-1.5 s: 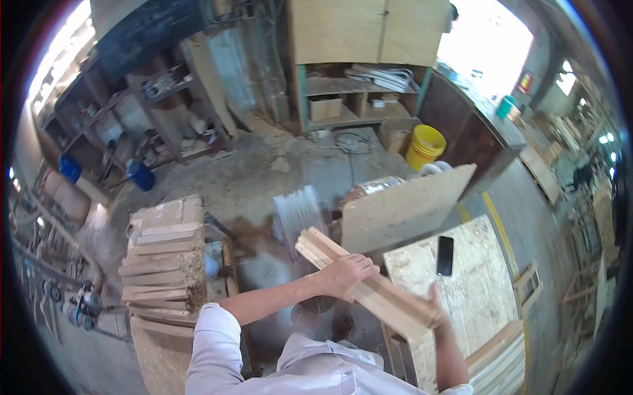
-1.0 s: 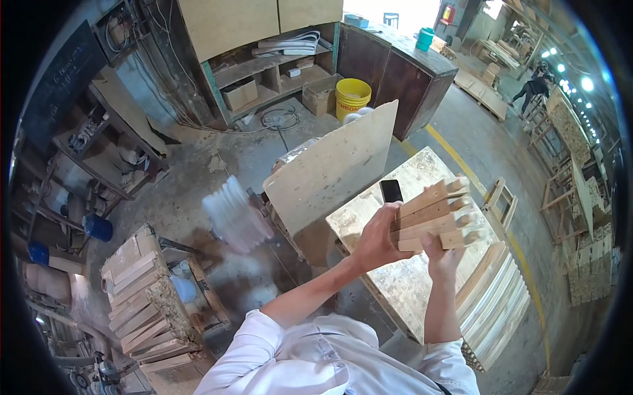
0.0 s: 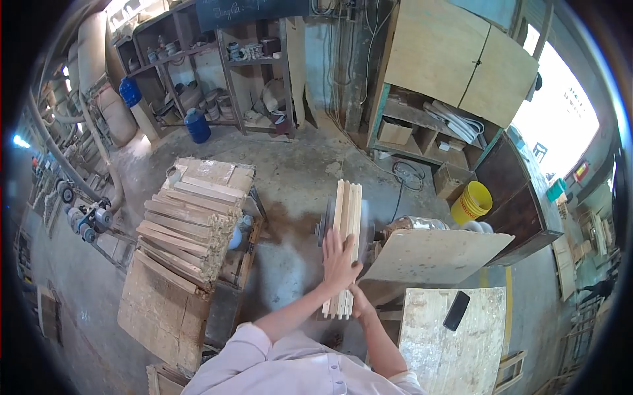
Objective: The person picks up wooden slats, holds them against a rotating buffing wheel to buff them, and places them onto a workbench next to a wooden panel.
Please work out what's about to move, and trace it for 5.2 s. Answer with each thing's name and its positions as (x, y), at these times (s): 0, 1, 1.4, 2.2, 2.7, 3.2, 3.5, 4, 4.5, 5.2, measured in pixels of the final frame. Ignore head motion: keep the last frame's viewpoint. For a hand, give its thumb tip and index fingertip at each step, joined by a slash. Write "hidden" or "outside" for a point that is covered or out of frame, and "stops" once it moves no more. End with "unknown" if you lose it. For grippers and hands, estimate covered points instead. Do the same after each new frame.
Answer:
bundle of wooden slats: (344, 247) (345, 230) (343, 252) (350, 249) (349, 254) (349, 273) (345, 241) (341, 267) (344, 273) (348, 248)
left hand: (358, 261)/(351, 232) (364, 218)/(356, 199) (364, 242)/(354, 221) (381, 237)/(368, 213) (380, 238)/(366, 214) (378, 262)/(365, 236) (369, 226)/(354, 206) (364, 260)/(351, 236) (374, 270)/(360, 241) (377, 237)/(363, 211)
right hand: (345, 282)/(334, 283) (343, 261)/(336, 263) (340, 290)/(335, 289) (363, 279)/(334, 285) (359, 283)/(332, 284) (354, 312)/(331, 313) (344, 273)/(335, 276) (338, 306)/(332, 307) (344, 314)/(325, 314) (353, 279)/(331, 282)

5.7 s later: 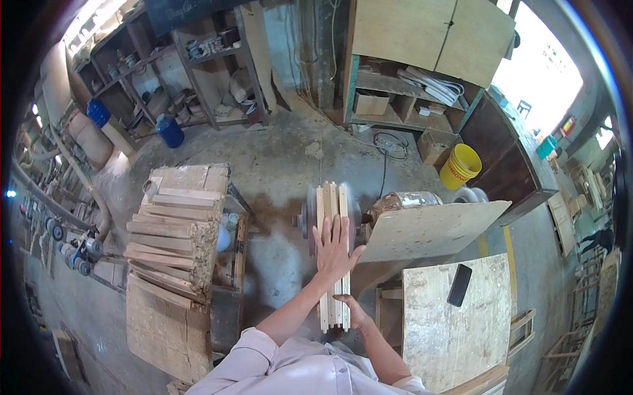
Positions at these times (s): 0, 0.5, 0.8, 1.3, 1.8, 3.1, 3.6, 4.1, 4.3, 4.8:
bundle of wooden slats: (333, 257) (329, 234) (324, 250) (328, 270) (430, 328) (439, 345) (440, 346) (440, 346) (437, 346) (434, 346)
left hand: (363, 247)/(344, 218) (356, 224)/(335, 200) (351, 241)/(333, 214) (343, 251)/(324, 222) (439, 308)/(426, 280) (446, 280)/(445, 284) (449, 281)/(447, 284) (447, 296)/(449, 286) (423, 301)/(449, 287) (423, 296)/(446, 287)
right hand: (338, 297)/(321, 300) (335, 271)/(328, 273) (327, 292)/(314, 294) (329, 312)/(322, 313) (413, 377)/(427, 360) outside/(438, 394) outside/(436, 394) (433, 390)/(440, 394) (417, 394)/(439, 393) outside/(434, 392)

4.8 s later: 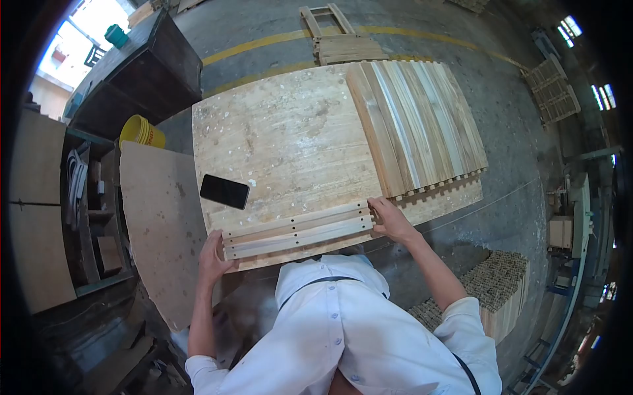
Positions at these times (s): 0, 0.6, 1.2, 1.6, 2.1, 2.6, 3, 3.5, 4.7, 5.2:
bundle of wooden slats: (296, 231) (330, 191) (364, 179) (361, 149) (359, 134) stops
left hand: (236, 260)/(221, 232) (279, 131)/(270, 123) (353, 115)/(341, 113) (357, 128)/(342, 124) (358, 122)/(344, 121) (355, 122)/(348, 120) (356, 120)/(351, 120) unknown
right hand: (377, 227)/(370, 200) (384, 256)/(379, 243) (385, 256)/(380, 253) (381, 221)/(376, 222) (384, 205)/(377, 205) (383, 204)/(378, 203) (383, 205)/(377, 203) (391, 207)/(393, 204) (391, 205)/(392, 206) (390, 205)/(397, 200)

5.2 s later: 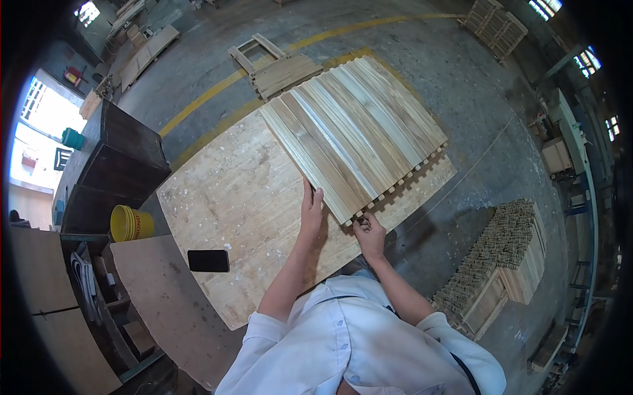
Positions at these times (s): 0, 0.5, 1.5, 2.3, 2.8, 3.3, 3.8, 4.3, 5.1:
right hand: (355, 223)/(361, 215) (356, 219)/(363, 212) (348, 230)/(351, 227) (346, 229)/(351, 227) (349, 247)/(354, 246) (357, 286)/(359, 279) outside outside outside

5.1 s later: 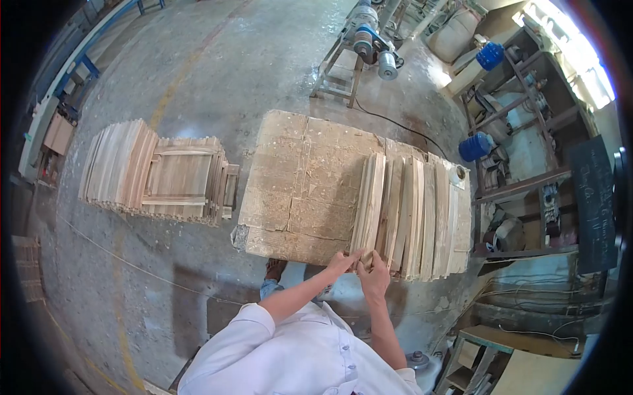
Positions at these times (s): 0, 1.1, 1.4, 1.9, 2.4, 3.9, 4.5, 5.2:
bundle of wooden slats: (368, 205) (368, 208) (369, 209) (366, 210) (361, 211) (374, 212) (369, 213) (340, 221)
left hand: (360, 249)/(353, 256) (349, 251)/(350, 251) (349, 252)/(348, 250) (342, 248)/(342, 251) (335, 260)/(327, 243) (355, 252)/(344, 243) (360, 245)/(353, 244) (324, 232)/(349, 246)
right hand: (360, 265)/(377, 252) (358, 259)/(370, 247) (358, 260)/(365, 250) (358, 258)/(362, 250) (355, 260)/(358, 252) (375, 261)/(388, 250) (355, 268)/(377, 254) (318, 284)/(353, 262)

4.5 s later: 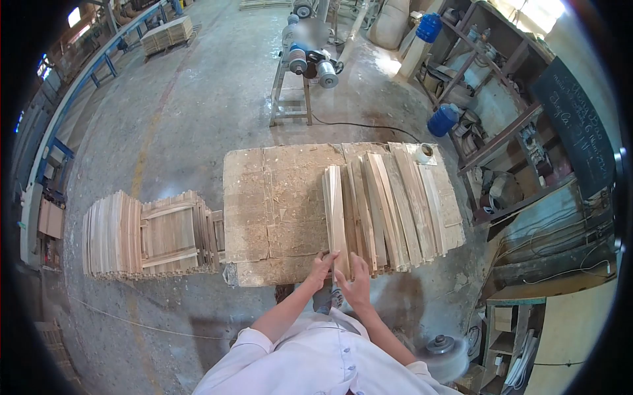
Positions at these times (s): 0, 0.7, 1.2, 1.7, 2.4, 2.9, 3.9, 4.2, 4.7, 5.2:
bundle of wooden slats: (336, 219) (310, 234) (311, 250) (310, 250) (311, 247) (312, 253) (434, 378) (438, 386) (453, 378) (438, 384)
left hand: (337, 251)/(333, 253) (299, 249)/(327, 255) (296, 256)/(325, 267) (297, 260)/(325, 270) (294, 252)/(322, 270) (295, 250)/(322, 265) (429, 370)/(426, 385) (436, 377)/(428, 392) (442, 372)/(436, 384) (428, 384)/(421, 386)
right hand: (336, 274)/(354, 255) (306, 298)/(332, 269) (316, 296)/(320, 290) (317, 286)/(322, 277) (309, 296)/(311, 293) (308, 296)/(308, 294) outside/(394, 393) outside (415, 394)/outside outside

